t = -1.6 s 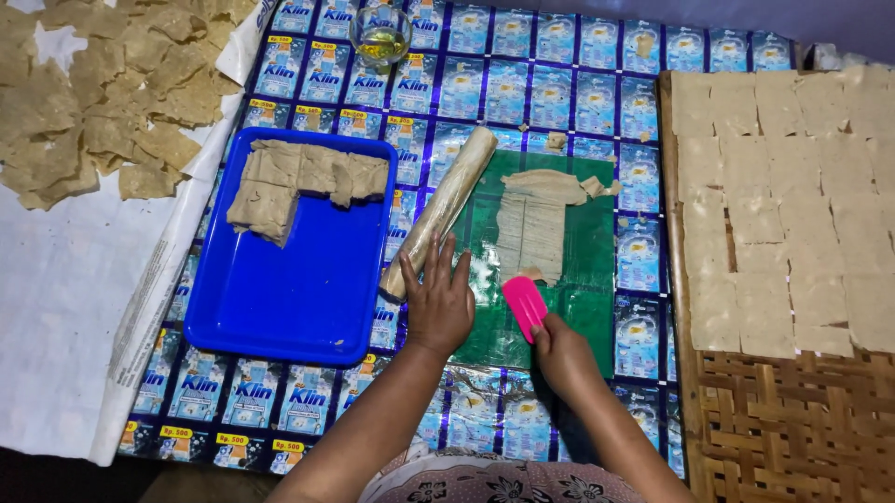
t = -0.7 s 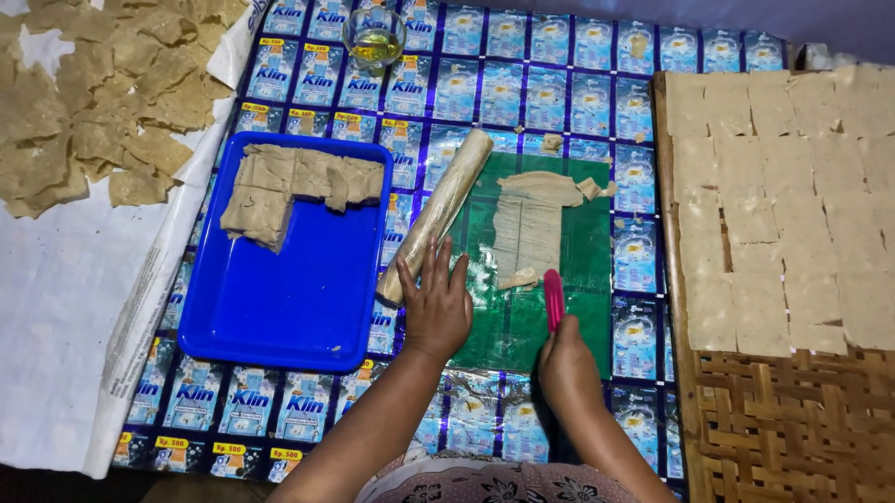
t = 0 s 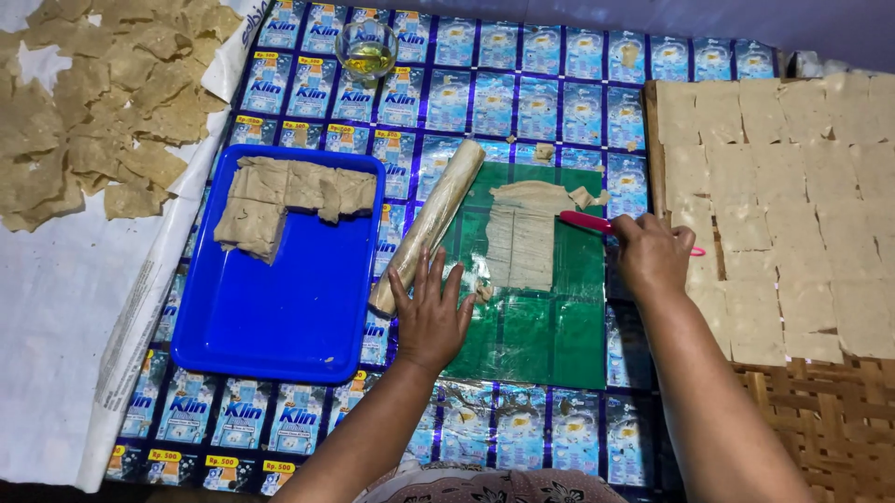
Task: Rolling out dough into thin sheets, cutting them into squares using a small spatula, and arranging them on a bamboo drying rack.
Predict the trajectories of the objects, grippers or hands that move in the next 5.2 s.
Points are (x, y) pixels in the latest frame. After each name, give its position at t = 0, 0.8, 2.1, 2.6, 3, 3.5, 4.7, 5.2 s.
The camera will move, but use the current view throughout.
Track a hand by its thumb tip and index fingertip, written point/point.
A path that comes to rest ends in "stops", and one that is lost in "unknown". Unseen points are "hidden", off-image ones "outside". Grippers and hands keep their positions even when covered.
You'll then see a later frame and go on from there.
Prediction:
pink spatula: (607, 228) (551, 200) (523, 245) (521, 248) (514, 253) (518, 282) (560, 241) (574, 268)
left hand: (474, 294)/(459, 267) (471, 290)/(459, 264) (493, 300)/(477, 262) (492, 302)/(496, 269) (489, 301)/(485, 266) (484, 300)/(480, 264) (486, 234)/(513, 245) (470, 245)/(511, 249)
right hand: (627, 238)/(620, 237) (563, 204)/(558, 203) (521, 257)/(530, 259) (516, 266)/(525, 268) (508, 270)/(518, 272) (509, 300)/(519, 305) (568, 247)/(567, 256) (586, 295)/(590, 264)

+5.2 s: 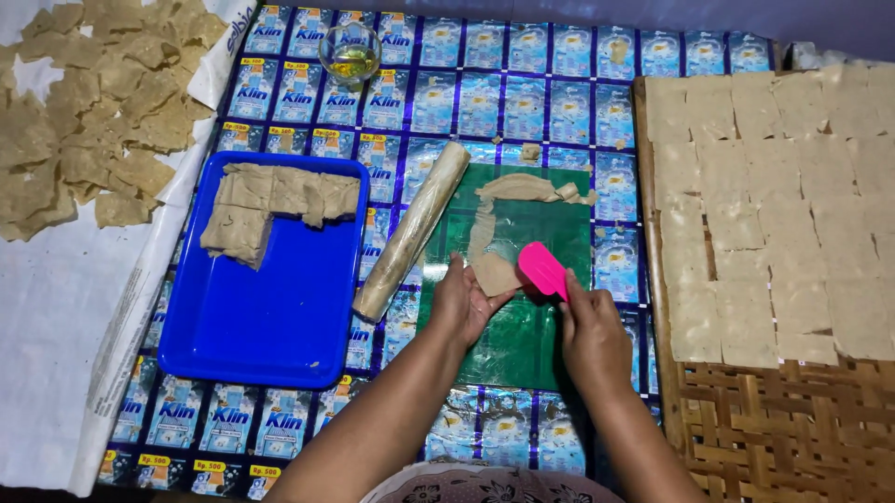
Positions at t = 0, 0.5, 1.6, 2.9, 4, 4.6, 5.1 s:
pink spatula: (554, 279) (593, 304) (604, 302) stops
thin cut dough square: (495, 274) (507, 340) (720, 418) (760, 415) (756, 409) stops
left hand: (449, 254)/(492, 258) (485, 292)/(501, 323) (697, 355)/(697, 355) (716, 438)/(773, 423) (741, 444)/(733, 431) (744, 441)/(738, 430) (729, 457)/(746, 442)
right hand: (564, 308)/(569, 275) (592, 325)/(576, 319) (788, 442)/(742, 422) (834, 448)/(770, 410) (831, 451)/(783, 418) (819, 447)/(790, 425) (821, 471)/(793, 447)

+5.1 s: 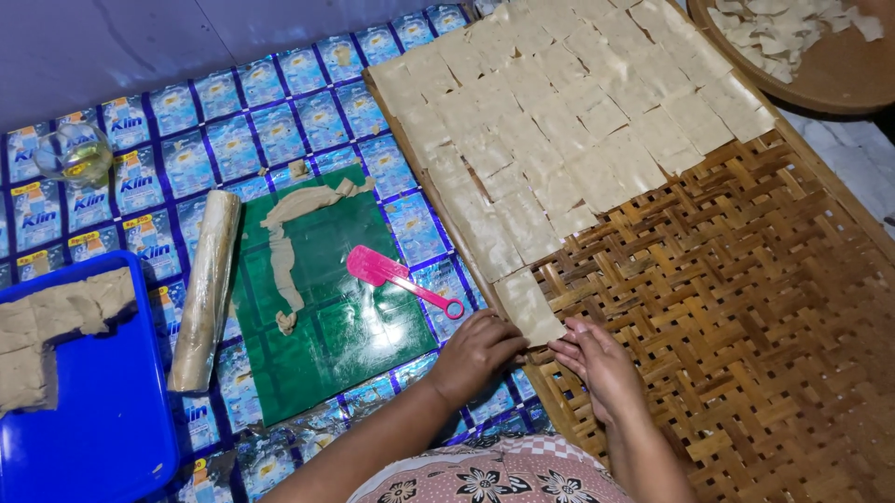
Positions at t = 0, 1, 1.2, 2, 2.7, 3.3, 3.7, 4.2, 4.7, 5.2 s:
pink spatula: (397, 278) (397, 278) (397, 278) (397, 278) (405, 297) (321, 317) (340, 255) (355, 233) (241, 321) (107, 356)
thin cut dough square: (529, 307) (503, 291) stops
woven bamboo drying rack: (643, 219) (643, 219) (637, 218) (625, 213) (548, 190) stops
wide dough trimming strip: (308, 201) (308, 201) (308, 201) (308, 201) (308, 201) (308, 201) (338, 212) (315, 211) stops
narrow dough trimming strip: (284, 270) (284, 270) (284, 270) (284, 270) (284, 270) (299, 282) (314, 203) hidden hidden hidden
left hand: (519, 357)/(525, 339) (463, 319)/(456, 308) (468, 324)/(471, 321) (462, 287)/(461, 276) (308, 350)/(296, 322) (260, 365)/(249, 335) (265, 367)/(237, 335) (254, 367)/(233, 336) (220, 394)/(227, 355) outside
right hand: (582, 332)/(569, 324) (805, 207)/(830, 188) (813, 191)/(832, 188) (828, 187)/(839, 188) (430, 332)/(424, 306) (343, 335)/(328, 322) (347, 261)/(342, 270) (367, 264)/(364, 243) (254, 350)/(251, 340) (109, 375)/(129, 373)

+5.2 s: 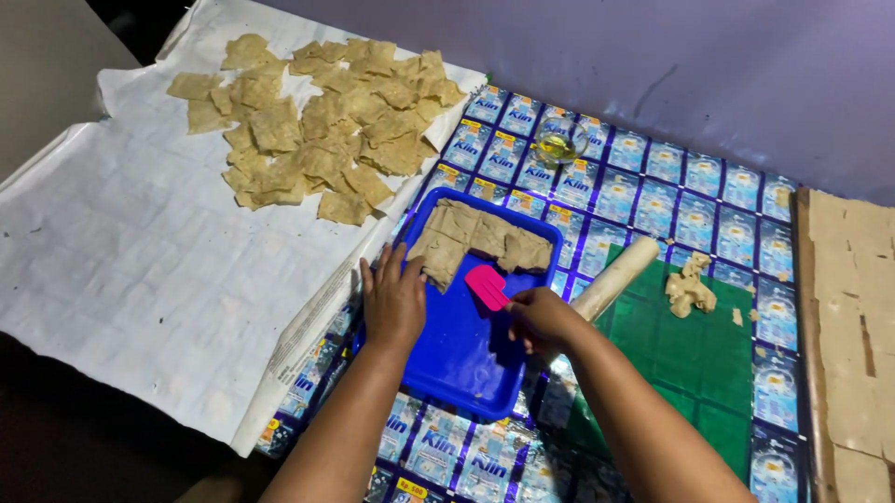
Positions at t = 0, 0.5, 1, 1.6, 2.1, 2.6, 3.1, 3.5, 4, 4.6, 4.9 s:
pink spatula: (496, 296) (475, 276) (474, 273) (453, 269) (536, 288) (808, 362) outside outside outside stops
plastic-wrapped rolling pin: (594, 300) (594, 300) (594, 300) (594, 300) (594, 300) (594, 300) (594, 300) (594, 300) (573, 295) (589, 296) (690, 310)
thick dough block: (438, 258) (438, 258) (438, 258) (423, 261) (476, 270) (681, 304) (711, 293) (717, 292) (691, 288) (724, 283) (724, 283)
left hand: (424, 278)/(421, 260) (436, 248)/(428, 244) (391, 232)/(389, 230) (403, 259)/(395, 238) (465, 285)/(460, 248) (660, 303)/(671, 281) (687, 286)/(697, 273) (649, 315)/(658, 288) (610, 289)/(611, 258) (602, 317)/(599, 275) (681, 326)/(704, 293)
right hand: (506, 314)/(503, 319) (488, 311)/(487, 315) (490, 306)/(483, 313) (462, 293)/(458, 294) (510, 335)/(496, 331) (695, 385)/(676, 384) (786, 455)/(804, 424) (754, 388)/(753, 377) (696, 292)/(700, 289) (726, 487)/(723, 500) (816, 337)/(809, 339)

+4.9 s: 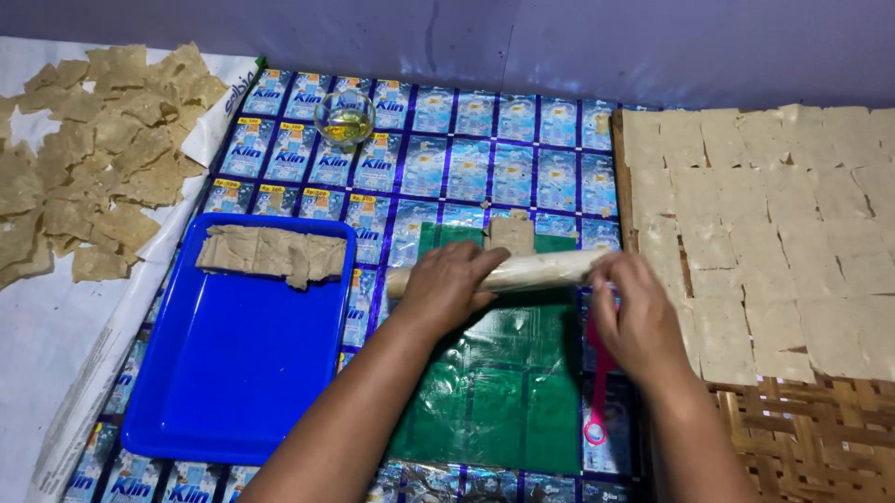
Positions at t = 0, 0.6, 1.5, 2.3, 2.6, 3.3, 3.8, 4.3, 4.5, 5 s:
plastic-wrapped rolling pin: (503, 274) (516, 257) (507, 268) (500, 295) (497, 293) (498, 281) (511, 292) (509, 314) (501, 332) (501, 299)
left hand: (489, 297)/(504, 257) (479, 224)/(465, 230) (468, 244)/(461, 221) (460, 292)/(456, 261) (458, 277)/(454, 253) (459, 257)/(459, 231) (465, 253)/(461, 222) (470, 277)/(466, 241) (469, 305)/(464, 269) (457, 251)/(450, 221)
right hand: (597, 283)/(596, 285) (560, 224)/(569, 236) (546, 249)/(561, 220) (533, 304)/(565, 263) (530, 289)/(562, 254) (531, 268)/(562, 234) (549, 240)/(568, 221) (547, 272)/(561, 243) (535, 314)/(556, 278) (538, 245)/(552, 224)

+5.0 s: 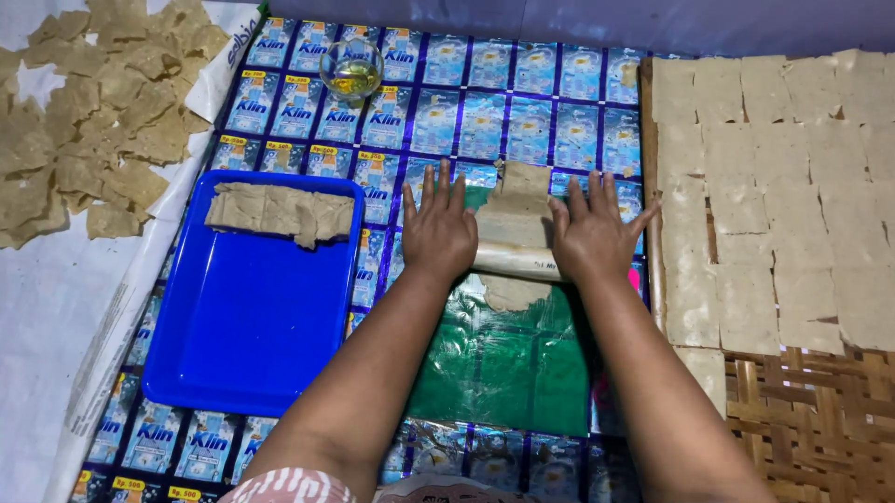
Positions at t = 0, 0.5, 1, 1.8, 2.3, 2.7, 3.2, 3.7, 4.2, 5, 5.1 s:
plastic-wrapped rolling pin: (515, 260) (516, 260) (505, 299) (503, 262) (517, 181) (509, 204) (517, 221) (508, 249) (512, 269) (501, 308) (501, 293)
left hand: (468, 208)/(461, 176) (470, 219)/(467, 185) (468, 292)/(467, 258) (490, 274)/(477, 221) (488, 204)/(490, 159) (483, 224)/(485, 183) (476, 169)/(469, 138) (471, 234)/(471, 202) (465, 225)/(461, 193) (454, 314)/(455, 279) (460, 289)/(457, 256)
right hand: (555, 202)/(572, 179) (550, 209)/(564, 183) (543, 283)/(567, 242) (540, 234)/(562, 231) (555, 163)/(575, 173) (553, 185)/(566, 198) (560, 170)/(577, 138) (549, 234)/(563, 201) (556, 221)/(568, 195) (542, 314)/(569, 268) (543, 290)/(570, 247)

